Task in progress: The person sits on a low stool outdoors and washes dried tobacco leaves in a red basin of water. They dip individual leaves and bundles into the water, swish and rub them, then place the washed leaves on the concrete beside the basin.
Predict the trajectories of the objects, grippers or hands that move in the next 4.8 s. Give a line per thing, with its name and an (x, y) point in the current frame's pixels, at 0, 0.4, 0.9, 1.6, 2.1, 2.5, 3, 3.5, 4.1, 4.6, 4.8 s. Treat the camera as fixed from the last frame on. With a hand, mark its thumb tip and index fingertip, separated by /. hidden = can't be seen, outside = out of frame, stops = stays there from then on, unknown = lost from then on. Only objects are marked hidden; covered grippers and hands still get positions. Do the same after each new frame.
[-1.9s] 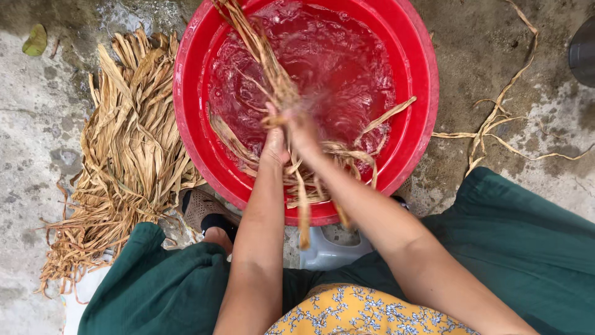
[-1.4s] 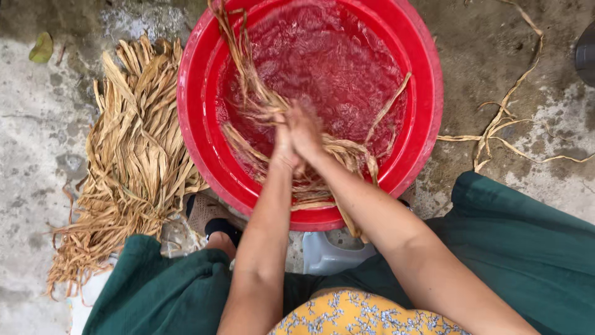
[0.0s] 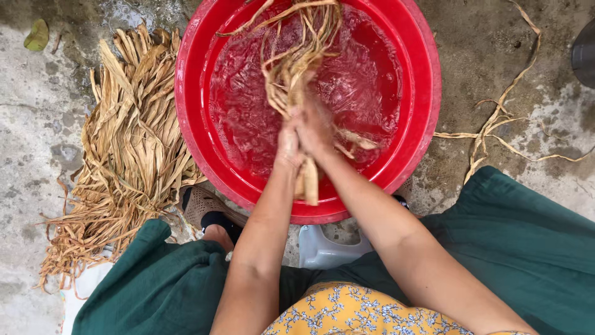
bundle of dried tobacco leaves: (293, 82) (274, 76) (309, 94) (275, 93) (299, 110) (297, 106) (303, 98) (295, 100) (294, 87) stops
left hand: (299, 108)/(299, 106) (275, 100)/(282, 95) (304, 116)/(295, 121) (284, 104)/(304, 111) (302, 128)/(277, 130) (317, 153)/(309, 149) (316, 146)/(304, 141) (313, 132)/(308, 135) (262, 95)/(260, 86) (260, 89)/(256, 81) (258, 107)/(255, 102)
right hand: (295, 108)/(301, 89) (264, 122)/(278, 93) (352, 99)/(338, 107) (277, 129)/(279, 111) (333, 109)/(332, 117) (328, 142)/(333, 138) (320, 143)/(326, 130) (300, 161)/(303, 136) (304, 152)/(314, 140) (302, 156)/(305, 146) (305, 143)/(308, 137)

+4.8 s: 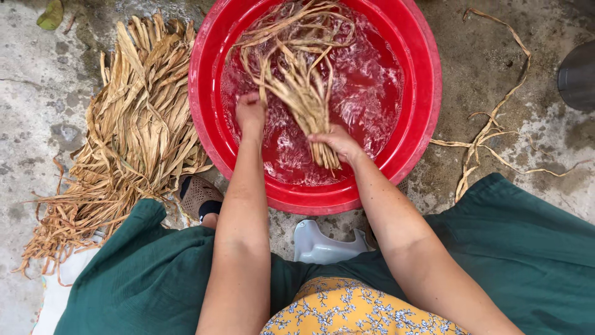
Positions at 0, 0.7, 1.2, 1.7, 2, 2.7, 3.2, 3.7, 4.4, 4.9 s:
bundle of dried tobacco leaves: (299, 82) (308, 73) (300, 92) (351, 62) (326, 34) (296, 64) (299, 68) (306, 86) (305, 79) (293, 71)
left hand: (264, 101)/(261, 96) (302, 137)/(309, 134) (310, 131)/(306, 134) (235, 64)/(221, 62) (248, 97)/(247, 94) (289, 106)/(301, 119) (296, 103)/(311, 106) (300, 114)/(285, 108) (295, 113)/(302, 121) (279, 102)/(302, 104)
right hand: (307, 138)/(310, 133) (334, 113)/(334, 116) (308, 175)/(307, 173) (418, 110)/(417, 82) (350, 100)/(352, 82) (304, 122)/(308, 119) (297, 115)/(293, 108) (330, 102)/(326, 106) (299, 122)/(290, 135) (292, 122)/(288, 117)

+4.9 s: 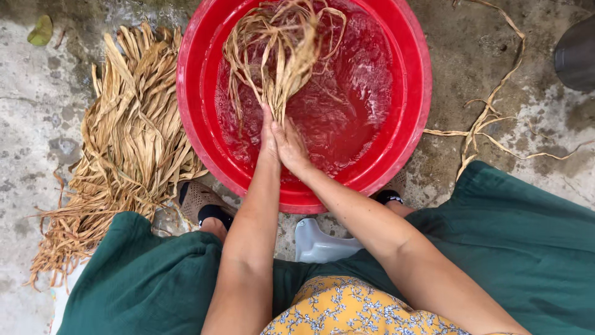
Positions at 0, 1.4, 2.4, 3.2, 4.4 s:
bundle of dried tobacco leaves: (281, 70) (294, 94) (302, 106) (332, 126) (302, 145)
left hand: (270, 102)/(293, 102) (301, 100)/(309, 106) (325, 112)/(310, 112) (297, 103)/(300, 114) (263, 97)/(288, 97)
right hand: (283, 122)/(280, 116) (306, 98)/(306, 91) (306, 98)/(307, 101) (308, 104)/(312, 102) (271, 117)/(274, 99)

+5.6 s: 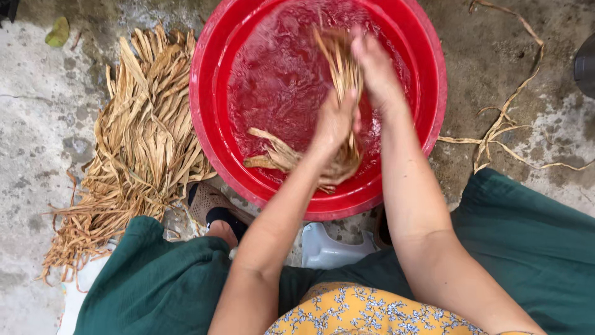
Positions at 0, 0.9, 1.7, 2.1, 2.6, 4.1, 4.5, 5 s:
bundle of dried tobacco leaves: (344, 130) (306, 75) (275, 73) (304, 97) (300, 102) (316, 63) (322, 109) (334, 46)
left hand: (350, 90)/(355, 97) (294, 112)/(295, 120) (288, 99)/(304, 105) (296, 120)/(283, 120) (314, 133)/(302, 132) (312, 135)/(313, 141) (322, 135)/(329, 132) (238, 86)/(238, 88)
right hand: (357, 42)/(357, 31) (323, 103)/(329, 104) (289, 116)/(285, 110) (338, 122)/(336, 118) (325, 140)/(331, 128) (331, 127)/(337, 129) (340, 161)/(346, 158) (406, 93)/(409, 73)

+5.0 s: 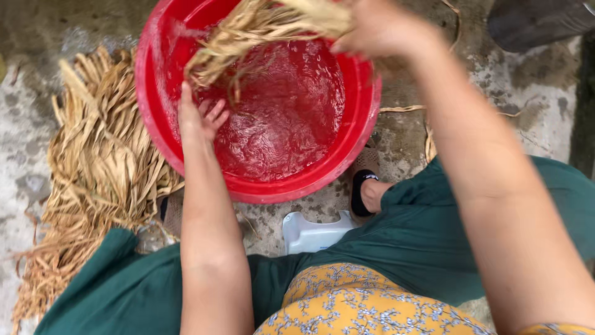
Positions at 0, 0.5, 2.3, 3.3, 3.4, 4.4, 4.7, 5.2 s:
bundle of dried tobacco leaves: (260, 23) (256, 75) hidden (428, 68) stops
bundle of dried tobacco leaves: hidden hidden hidden hidden hidden (107, 174) (114, 175) (49, 158)
left hand: (188, 88)/(190, 93) (249, 119)/(254, 122) (191, 91)/(192, 88) (134, 77)/(138, 75) (12, 58)/(10, 52) (132, 174)/(76, 186) (144, 186)/(102, 182) (72, 176)/(46, 173)
right hand: (336, 57)/(336, 41) (288, 136)/(288, 128) unknown

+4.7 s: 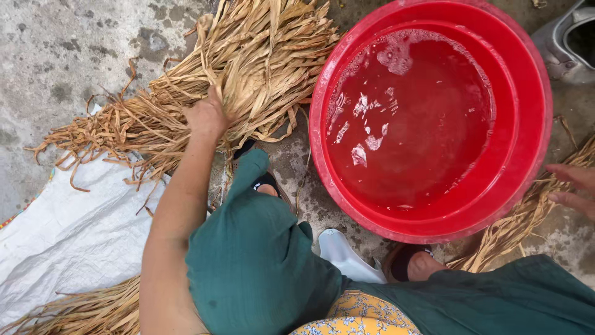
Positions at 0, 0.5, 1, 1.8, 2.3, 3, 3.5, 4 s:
bundle of dried tobacco leaves: (221, 91) (209, 48) outside (424, 132) (503, 210) (424, 129) (425, 130) (418, 115)
single dried tobacco leaf: hidden hidden hidden hidden hidden (355, 158) (350, 117) (363, 34)
left hand: (236, 118)/(208, 89) (213, 76)/(194, 57) (131, 9)/outside (377, 188)/(451, 113) outside (344, 151)/(347, 112) (367, 141)/(359, 132) outside
right hand: (546, 193)/(547, 161) (557, 191)/(562, 161) (545, 196)/(554, 166) (429, 197)/(589, 48) (501, 174)/(568, 123) (454, 159)/(471, 158) (402, 167)/(410, 164) (402, 162)/(416, 159)

